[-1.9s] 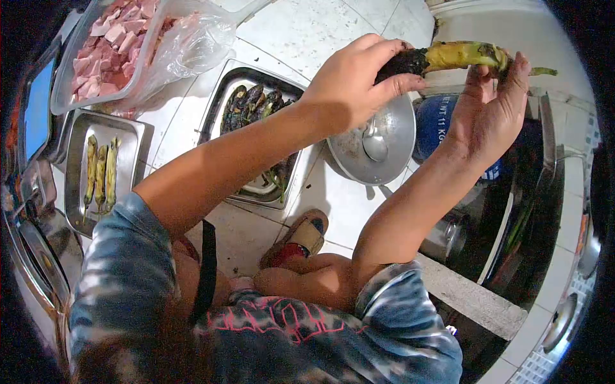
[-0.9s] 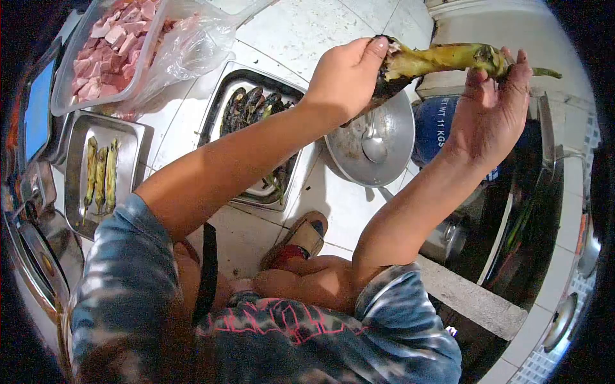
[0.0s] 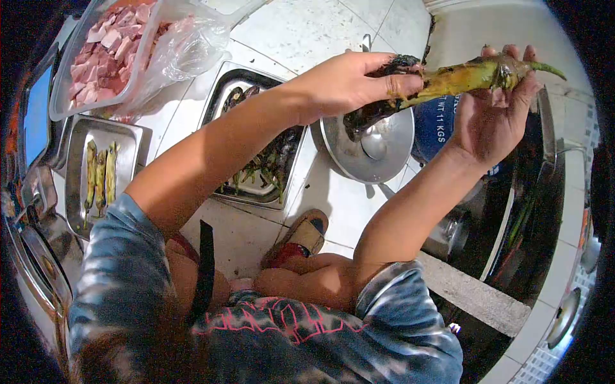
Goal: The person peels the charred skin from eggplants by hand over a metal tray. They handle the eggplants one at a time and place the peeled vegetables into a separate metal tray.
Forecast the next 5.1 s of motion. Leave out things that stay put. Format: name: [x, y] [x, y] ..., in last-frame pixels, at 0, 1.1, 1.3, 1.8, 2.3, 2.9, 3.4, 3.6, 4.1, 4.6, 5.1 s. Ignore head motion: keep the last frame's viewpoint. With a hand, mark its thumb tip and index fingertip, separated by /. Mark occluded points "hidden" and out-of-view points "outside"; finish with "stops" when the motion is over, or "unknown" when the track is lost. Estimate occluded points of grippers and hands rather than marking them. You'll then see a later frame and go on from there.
long roasted eggplant: [447, 82] [442, 72] [443, 70] [446, 70] [442, 65] [432, 60] [440, 67] [431, 68] [423, 67] [435, 89] [447, 120]
left hand: [417, 84]/[416, 83] [400, 64]/[394, 63] [393, 51]/[387, 56] [361, 66]/[373, 69] [384, 65]/[381, 71] [340, 55]/[344, 66] [272, 108]/[268, 100] [270, 112]/[266, 108] [287, 102]/[285, 95] [352, 64]/[368, 78] [412, 116]/[420, 104]
right hand: [537, 95]/[526, 55] [532, 83]/[524, 54] [534, 83]/[524, 53] [531, 86]/[522, 57] [522, 73]/[512, 45] [524, 78]/[514, 50] [533, 83]/[523, 54] [516, 61]/[510, 42] [502, 61]/[492, 36] [528, 80]/[530, 69] [547, 103]/[555, 117]

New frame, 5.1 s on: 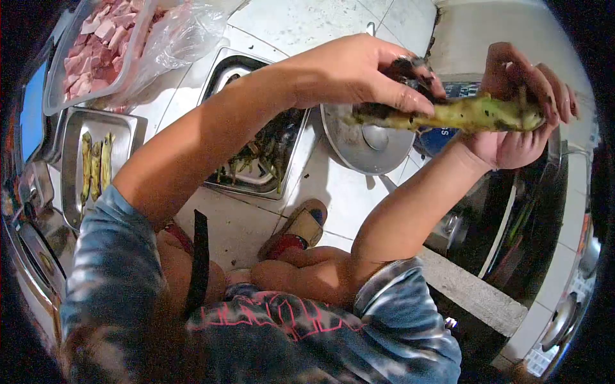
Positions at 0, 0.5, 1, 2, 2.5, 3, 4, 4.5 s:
left hand: [422, 108]/[430, 95] [425, 121]/[426, 102] [425, 116]/[424, 91] [403, 113]/[414, 108] [418, 133]/[429, 104] [419, 95]/[422, 95] [410, 77]/[417, 78] [406, 107]/[395, 106]
right hand: [565, 108]/[571, 122] [552, 92]/[561, 94] [549, 88]/[557, 84] [558, 110]/[562, 122] [554, 122]/[556, 122] [551, 113]/[553, 123] [556, 128]/[559, 130] [555, 115]/[558, 113]

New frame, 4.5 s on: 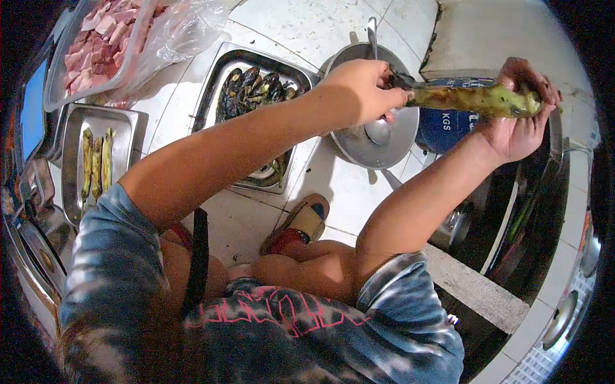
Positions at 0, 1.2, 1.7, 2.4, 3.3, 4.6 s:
long roasted eggplant: [461, 99] [456, 88] [451, 73] [460, 82] [458, 88] [460, 99]
left hand: [409, 98]/[398, 98] [272, 107]/[272, 107] [330, 88]/[336, 77] [404, 107]/[395, 57] [400, 83]/[398, 80] [261, 112]/[263, 109]
right hand: [557, 107]/[560, 105] [556, 98]/[552, 80] [545, 70]/[538, 53] [565, 100]/[556, 85] [557, 101]/[546, 90] [522, 103]/[533, 96]

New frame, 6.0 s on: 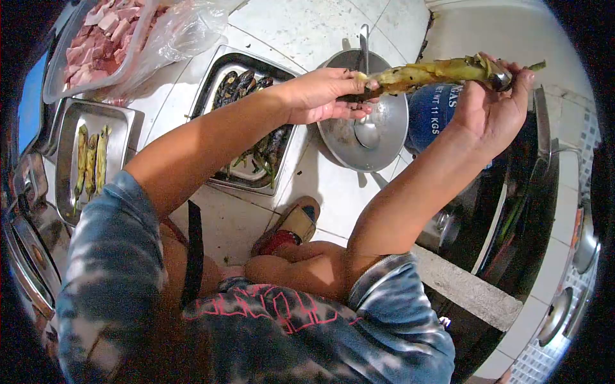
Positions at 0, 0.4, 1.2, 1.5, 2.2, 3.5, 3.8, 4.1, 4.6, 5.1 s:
long roasted eggplant: [437, 71] [435, 75] [427, 66] [399, 61] [408, 62] [431, 74] stops
left hand: [370, 83]/[375, 88] [366, 83]/[371, 87] [350, 76]/[345, 77] [346, 73]/[346, 86] [337, 67]/[334, 62] [268, 112]/[268, 108] [274, 106]/[271, 101] [321, 77]/[334, 78] [363, 89]/[372, 78] [359, 83]/[364, 79]
right hand: [528, 74]/[521, 70] [527, 81]/[518, 76] [511, 65]/[502, 58] [506, 52]/[502, 49] [495, 61]/[490, 60] [535, 85]/[529, 75] [544, 90]/[533, 71] [545, 84]/[539, 72] [551, 95]/[541, 81] [544, 86]/[536, 79]

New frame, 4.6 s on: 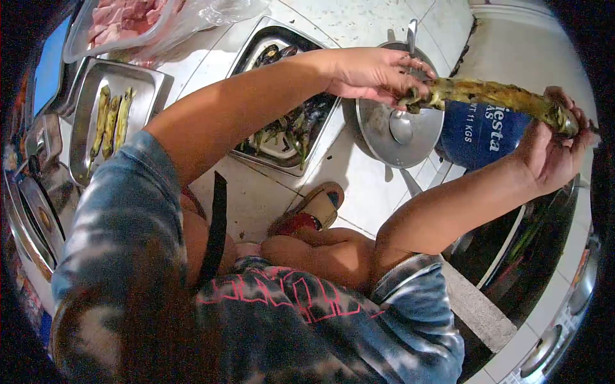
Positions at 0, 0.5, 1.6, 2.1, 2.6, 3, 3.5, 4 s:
long roasted eggplant: [490, 93] [489, 93] [488, 97] [491, 85] [488, 82] [494, 106] [498, 104] [489, 107]
left hand: [424, 88]/[430, 79] [418, 81]/[422, 78] [297, 95]/[301, 90] [339, 91]/[338, 83] [416, 106]/[420, 60] [438, 120]/[454, 90] [438, 91]/[442, 83] [420, 87]/[422, 91]
right hand: [591, 141]/[586, 126] [587, 131]/[582, 123] [577, 130]/[572, 118] [573, 106]/[575, 102] [578, 117]/[574, 112] [568, 134]/[567, 129] [571, 140]/[569, 131] [576, 138]/[574, 131]

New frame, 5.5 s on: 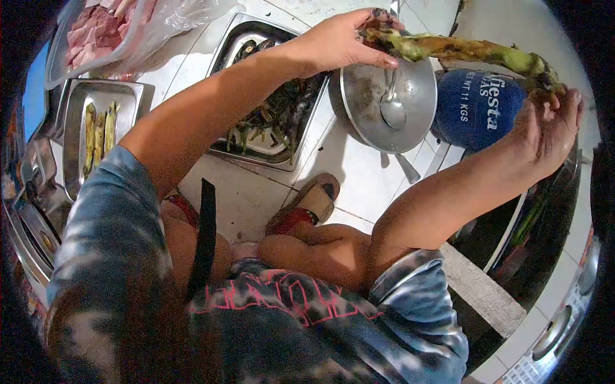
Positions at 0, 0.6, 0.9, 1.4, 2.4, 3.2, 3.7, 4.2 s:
long roasted eggplant: [471, 51] [474, 54] [475, 54] [476, 61] [465, 51] [470, 63] [469, 63] [475, 70]
left hand: [397, 53]/[402, 32] [390, 22]/[392, 21] [397, 29]/[397, 29] [403, 40]/[403, 39] [378, 33]/[378, 37] [302, 72]/[307, 70] [361, 54]/[374, 47] [388, 65]/[399, 56]
right hand: [574, 96]/[572, 89] [575, 110]/[573, 110] [578, 110]/[578, 110] [574, 106]/[574, 108] [572, 97]/[573, 99] [582, 106]/[581, 102] unknown

